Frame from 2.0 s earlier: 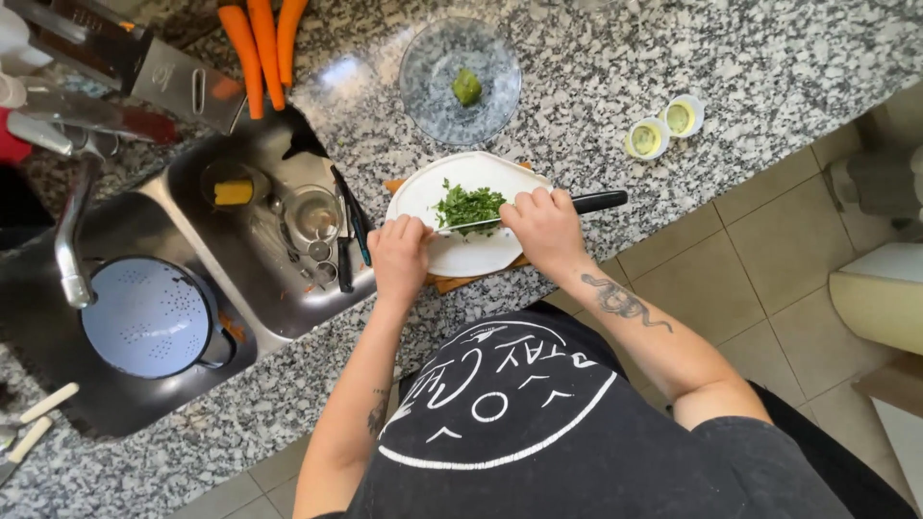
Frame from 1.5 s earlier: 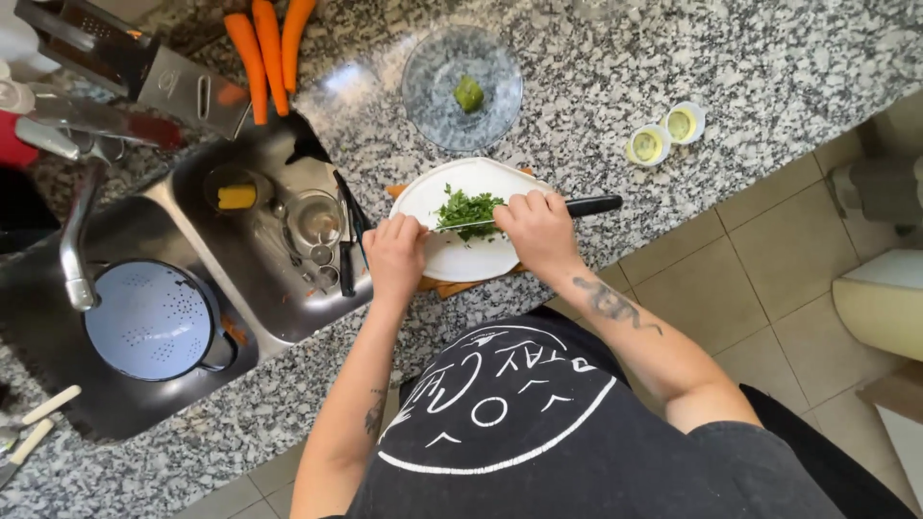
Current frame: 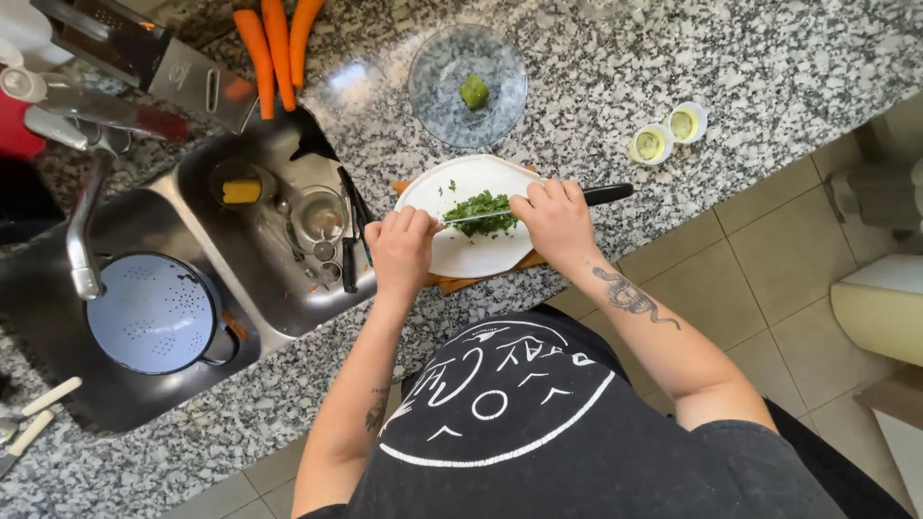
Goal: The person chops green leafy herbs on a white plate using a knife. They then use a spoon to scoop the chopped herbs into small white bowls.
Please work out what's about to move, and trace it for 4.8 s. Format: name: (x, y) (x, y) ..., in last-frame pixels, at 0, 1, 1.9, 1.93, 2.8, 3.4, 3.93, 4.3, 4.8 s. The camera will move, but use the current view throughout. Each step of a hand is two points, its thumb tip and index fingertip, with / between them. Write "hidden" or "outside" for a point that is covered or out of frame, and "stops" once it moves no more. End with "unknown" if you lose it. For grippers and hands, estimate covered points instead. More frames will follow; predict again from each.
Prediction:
left hand: (441, 225)/(427, 231) (434, 218)/(423, 218) (445, 228)/(434, 232) (447, 230)/(436, 233) (446, 215)/(433, 221) (433, 209)/(420, 213) (453, 240)/(442, 249) (452, 229)/(443, 237) (451, 219)/(437, 227)

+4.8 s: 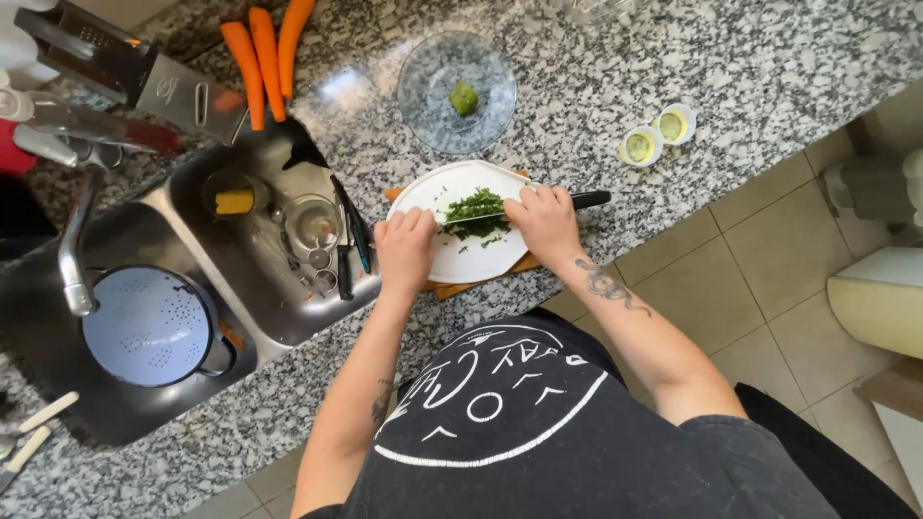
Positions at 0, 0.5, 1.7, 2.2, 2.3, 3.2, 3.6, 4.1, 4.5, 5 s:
long knife with black handle: (508, 213) (499, 206) (493, 226) (509, 217) (512, 219) (499, 211) (475, 202) (503, 228) (496, 215) (502, 208)
left hand: (442, 225)/(428, 234) (430, 217)/(418, 226) (424, 233)/(404, 238) (438, 238)/(425, 244) (435, 242)/(419, 249) (430, 219)/(416, 226) (407, 216)/(395, 216) (425, 233)/(415, 245) (424, 221)/(411, 231) (434, 217)/(420, 225)
right hand: (510, 209)/(513, 211) (499, 200)/(506, 205) (498, 224)/(498, 229) (515, 210)/(513, 216) (514, 216)/(514, 223) (501, 205)/(509, 210) (481, 196)/(486, 203) (508, 222)/(511, 232) (500, 213)/(506, 218) (504, 205)/(511, 207)

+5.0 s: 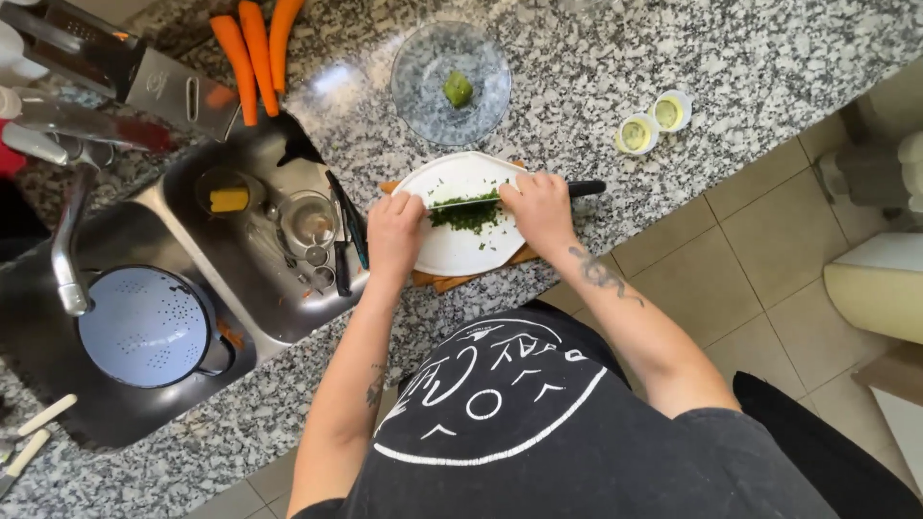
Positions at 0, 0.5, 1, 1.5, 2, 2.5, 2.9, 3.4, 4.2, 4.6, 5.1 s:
long knife with black handle: (499, 198) (491, 194) (507, 217) (500, 207) (502, 205) (500, 200) (491, 203) (457, 183) (515, 201) (512, 223) (512, 218)
left hand: (431, 209)/(416, 216) (421, 203)/(408, 213) (432, 233)/(420, 241) (427, 224)/(414, 232) (422, 222)/(408, 230) (418, 216)/(403, 225) (412, 216)/(401, 222) (385, 213)/(374, 220) (446, 184)/(432, 187) (429, 249)/(422, 253) (422, 237)/(418, 246)
right hand: (501, 195)/(508, 197) (496, 185)/(502, 189) (510, 211)/(514, 214) (501, 202)/(507, 204) (496, 201)/(501, 205) (491, 195)/(500, 201) (487, 198)/(497, 203) (462, 174)/(466, 180) (527, 206)/(524, 208) (520, 217)/(516, 223) (511, 215)/(510, 218)

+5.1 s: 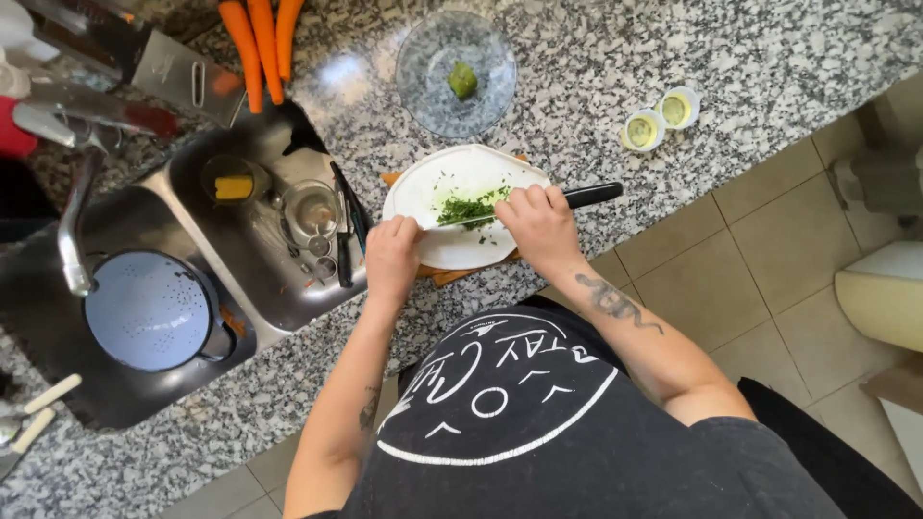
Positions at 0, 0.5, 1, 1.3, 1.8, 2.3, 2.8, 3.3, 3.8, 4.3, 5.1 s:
long knife with black handle: (511, 212) (506, 208) (501, 203) (492, 197) (489, 187) (510, 202) (503, 207) (498, 199) (491, 197) (489, 193) (506, 211)
left hand: (420, 229)/(415, 238) (414, 218)/(408, 230) (413, 217)/(404, 224) (411, 212)/(402, 219) (404, 202)/(398, 210) (422, 229)/(417, 232) (420, 225)/(418, 230) (417, 210)/(409, 224) (410, 210)/(402, 222) (409, 208)/(399, 217) (428, 235)/(417, 239)
right hand: (509, 209)/(509, 212) (496, 201)/(505, 208) (490, 197)/(499, 202) (493, 189)/(499, 196) (489, 179)/(493, 186) (505, 198)/(509, 198) (504, 201)/(507, 204) (496, 194)/(508, 198) (491, 189)/(496, 191) (493, 192)/(495, 193) (505, 207)/(510, 210)

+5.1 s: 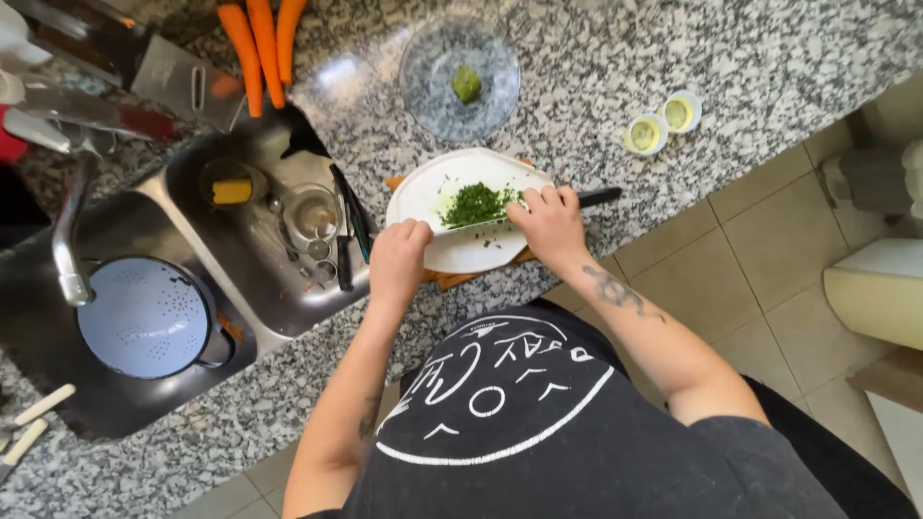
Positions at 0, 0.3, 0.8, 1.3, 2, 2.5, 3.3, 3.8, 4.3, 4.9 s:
long knife with black handle: (515, 215) (504, 208) (501, 204) (499, 199) (498, 193) (504, 188) (524, 211) (516, 201) (506, 195) (496, 205)
left hand: (436, 239)/(424, 243) (424, 228)/(422, 235) (419, 220)/(415, 228) (420, 214)/(411, 223) (413, 206)/(404, 213) (418, 194)/(412, 206) (436, 214)/(428, 222) (422, 204)/(412, 215) (415, 199)/(406, 204) (414, 209)/(408, 218)
right hand: (514, 210)/(518, 214) (504, 200)/(508, 206) (500, 199)/(504, 203) (497, 192)/(504, 199) (491, 191)/(500, 192) (497, 184)/(509, 185) (512, 209)/(528, 211) (497, 200)/(510, 202) (493, 191)/(502, 194) (502, 200)/(504, 205)

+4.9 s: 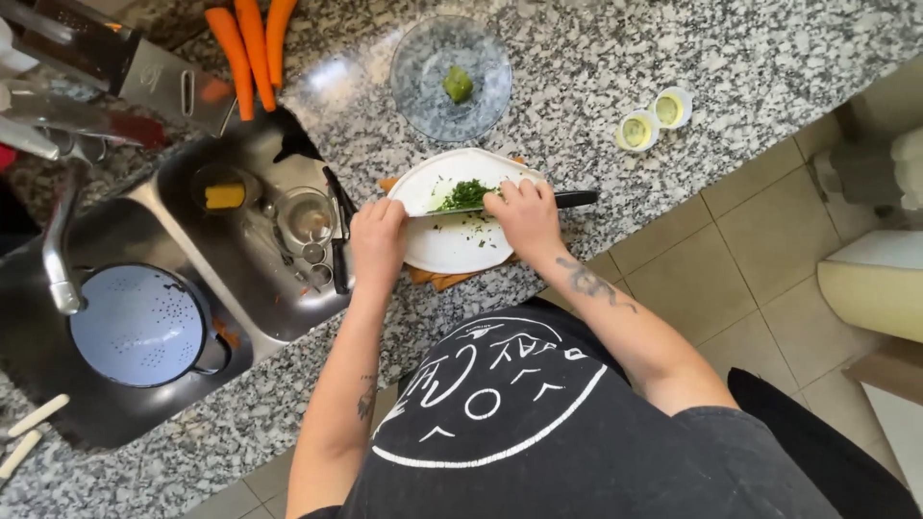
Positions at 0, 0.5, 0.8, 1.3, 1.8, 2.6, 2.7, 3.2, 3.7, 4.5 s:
long knife with black handle: (489, 208) (492, 208) (486, 201) (503, 184) (496, 201) (505, 225) (510, 220) (507, 214) (495, 207) (492, 199)
left hand: (407, 213)/(401, 223) (401, 215)/(398, 225) (402, 208)/(399, 218) (414, 187)/(403, 190) (416, 207)/(406, 211) (421, 240)/(421, 249) (416, 238)/(415, 247) (413, 226)/(408, 234) (406, 222)/(404, 232) (399, 209)/(397, 220)
right hand: (494, 202)/(497, 208) (489, 200)/(496, 209) (486, 194)/(493, 198) (500, 180)/(514, 190) (504, 206)/(508, 211) (508, 221)/(511, 224) (505, 218)/(511, 222) (497, 213)/(508, 216) (496, 208)/(496, 210) (484, 198)/(491, 198)

